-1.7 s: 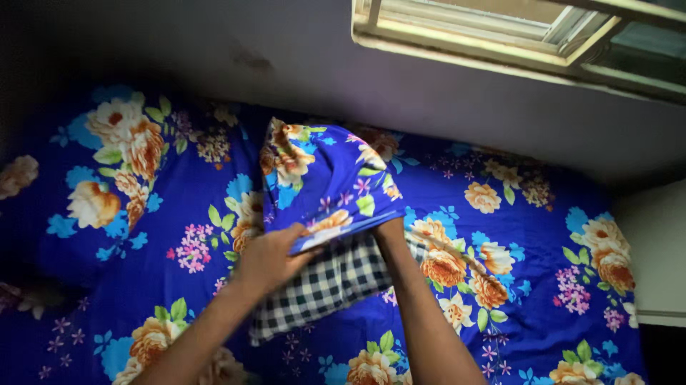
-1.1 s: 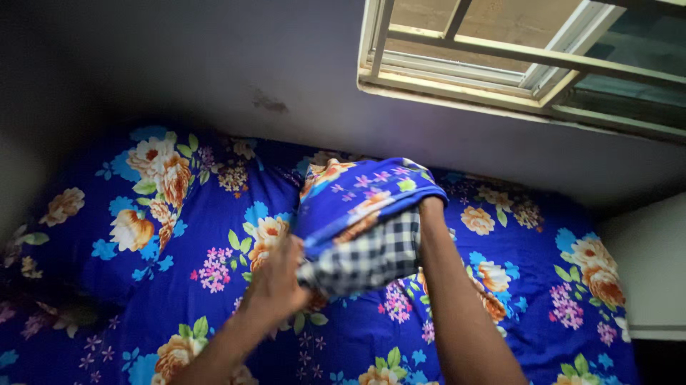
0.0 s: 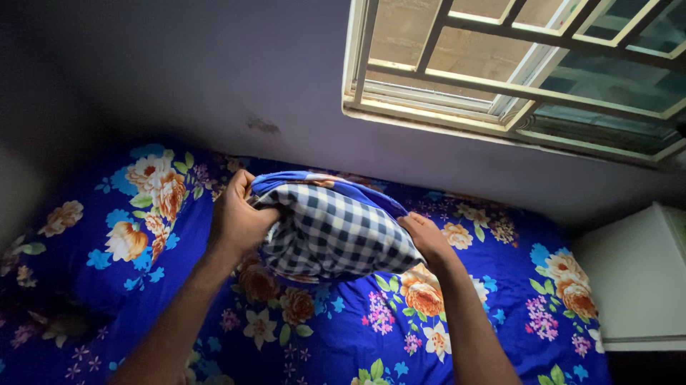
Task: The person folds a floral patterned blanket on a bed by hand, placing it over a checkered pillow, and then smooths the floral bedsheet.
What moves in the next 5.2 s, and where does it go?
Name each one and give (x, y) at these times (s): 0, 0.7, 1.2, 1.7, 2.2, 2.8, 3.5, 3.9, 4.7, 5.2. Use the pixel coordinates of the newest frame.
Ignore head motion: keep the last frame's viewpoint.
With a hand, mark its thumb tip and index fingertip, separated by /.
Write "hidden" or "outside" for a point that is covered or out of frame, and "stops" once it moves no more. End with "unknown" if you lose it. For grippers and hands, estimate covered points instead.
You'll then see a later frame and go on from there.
blue floral pillowcase: (332, 186) (338, 219) (325, 220) (333, 209) (396, 217) (260, 190) outside outside outside outside
checkered pillow: (334, 233) (331, 188) (321, 192) hidden hidden hidden hidden hidden hidden hidden
left hand: (282, 207)/(264, 193) (253, 183)/(242, 165) (232, 160)/(232, 148) (263, 155)/(263, 137) (378, 213)/(377, 198) (276, 339)/(240, 313) outside outside unknown
right hand: (401, 223)/(395, 227) (454, 158)/(461, 152) (433, 163)/(436, 155) (319, 245)/(352, 191) (348, 225)/(362, 207) (296, 195)/(283, 193) outside (92, 376)/(103, 362) unknown

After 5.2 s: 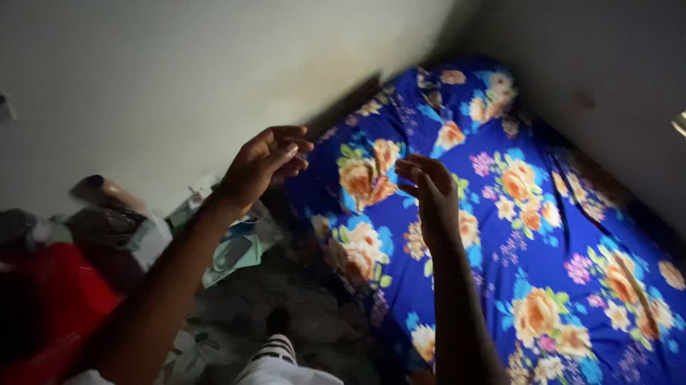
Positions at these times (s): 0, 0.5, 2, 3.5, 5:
blue floral pillowcase: (362, 144) (362, 144) (362, 144) (373, 148) (416, 262)
left hand: (293, 143)/(303, 130) (238, 102)/(251, 96) (301, 116)/(306, 113) (336, 157)/(324, 144) (521, 379)/outside
right hand: (418, 167)/(411, 156) (352, 140)/(348, 132) (388, 148)/(385, 144) (366, 188)/(366, 188) outside

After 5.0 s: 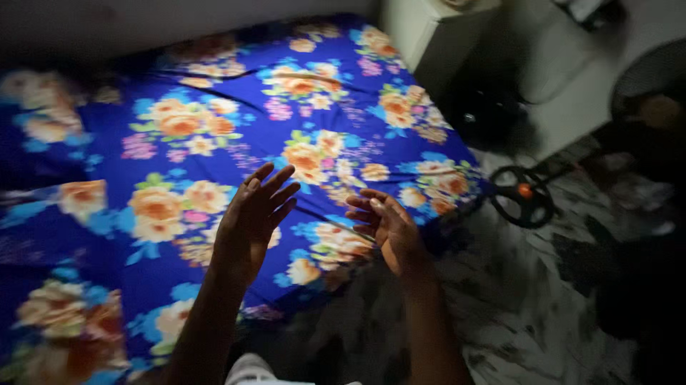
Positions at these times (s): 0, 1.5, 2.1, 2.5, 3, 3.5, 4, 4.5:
blue floral bedsheet: (263, 155) (263, 155) (263, 155) (263, 155) (263, 155) (263, 155) (263, 155) (318, 162)
left hand: (249, 186)/(270, 167) (515, 50)/(501, 47) (528, 35)/(509, 35) (471, 26)/(458, 25) (396, 37)/(388, 36) (357, 45)/(352, 44) (347, 62)/(340, 66) (353, 78)/(348, 88)
right hand: (377, 203)/(363, 193) (561, 86)/(541, 85) (575, 50)/(556, 53) (524, 20)/(509, 24) (437, 14)/(427, 21) (377, 10)/(370, 15) (346, 56)/(346, 58) (341, 59)/(345, 54)

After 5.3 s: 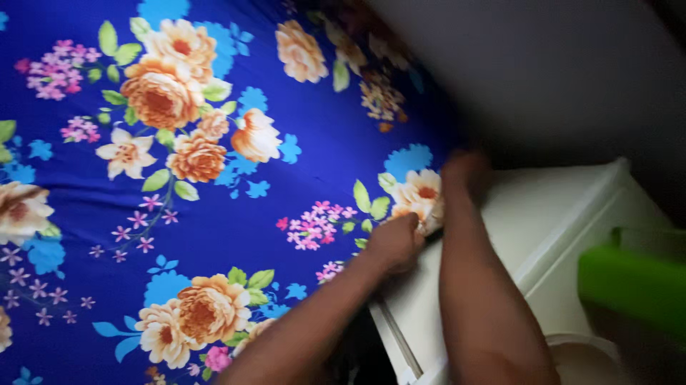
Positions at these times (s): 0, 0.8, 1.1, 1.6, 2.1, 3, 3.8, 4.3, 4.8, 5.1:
blue floral bedsheet: (198, 182) (173, 155) (166, 148) (166, 145) (165, 147) (172, 144) (180, 149) (178, 150) (173, 142) (171, 143)
left hand: (418, 232)/(412, 227) (276, 157)/(250, 70) (275, 160)/(256, 73) (275, 158)/(259, 72) (273, 158)/(261, 71) (277, 159)/(267, 73) (288, 159)/(278, 76) (287, 159)/(274, 77) (284, 155)/(270, 71) (282, 156)/(269, 73)
right hand: (459, 155)/(467, 158) (382, 81)/(401, 68) (410, 56)/(423, 50) (389, 55)/(405, 43) (360, 59)/(385, 31) (386, 48)/(408, 53) (424, 81)/(427, 75) (432, 91)/(443, 94) (448, 106)/(461, 100) (395, 74)/(418, 56)

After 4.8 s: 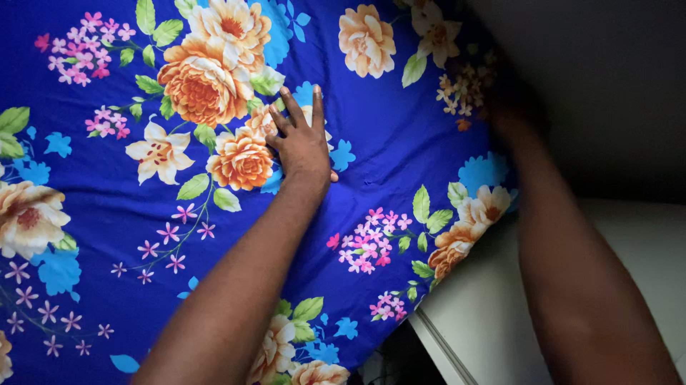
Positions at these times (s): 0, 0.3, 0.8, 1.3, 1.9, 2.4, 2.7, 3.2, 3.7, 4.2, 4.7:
blue floral bedsheet: (204, 176) (200, 178) (194, 180) (194, 177) (191, 176) (192, 180) (190, 177) (179, 183) (120, 228) (45, 224) (49, 223)
left hand: (332, 177)/(315, 86) (331, 179)/(314, 89) (327, 173)/(313, 88) (313, 146)/(314, 89) (313, 149)/(308, 87) (307, 141)/(307, 88) (307, 140)/(305, 84) (299, 119)/(297, 68) (217, 168)/(157, 128) (25, 229)/outside (41, 232)/outside
right hand: (486, 102)/(495, 93) (445, 76)/(467, 54) (397, 33)/outside (418, 4)/outside (384, 39)/outside outside/(395, 8) outside (389, 46)/(419, 20) (245, 112)/(271, 69) (67, 193)/(66, 145) (79, 201)/(70, 153)

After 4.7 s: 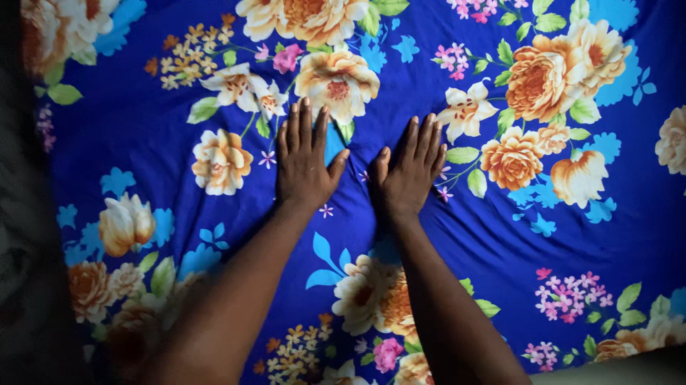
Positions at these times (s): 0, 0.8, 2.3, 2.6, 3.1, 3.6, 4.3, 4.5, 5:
blue floral bedsheet: (359, 150) (386, 179) (386, 290) (388, 329) outside outside outside outside outside
left hand: (348, 150)/(322, 105) (359, 181)/(338, 139) (366, 340)/(375, 302) (360, 370)/(369, 333) outside outside outside outside outside
right hand: (386, 149)/(419, 116) (395, 181)/(432, 151) (382, 334)/(415, 320) (373, 364)/(407, 353) outside outside outside outside outside

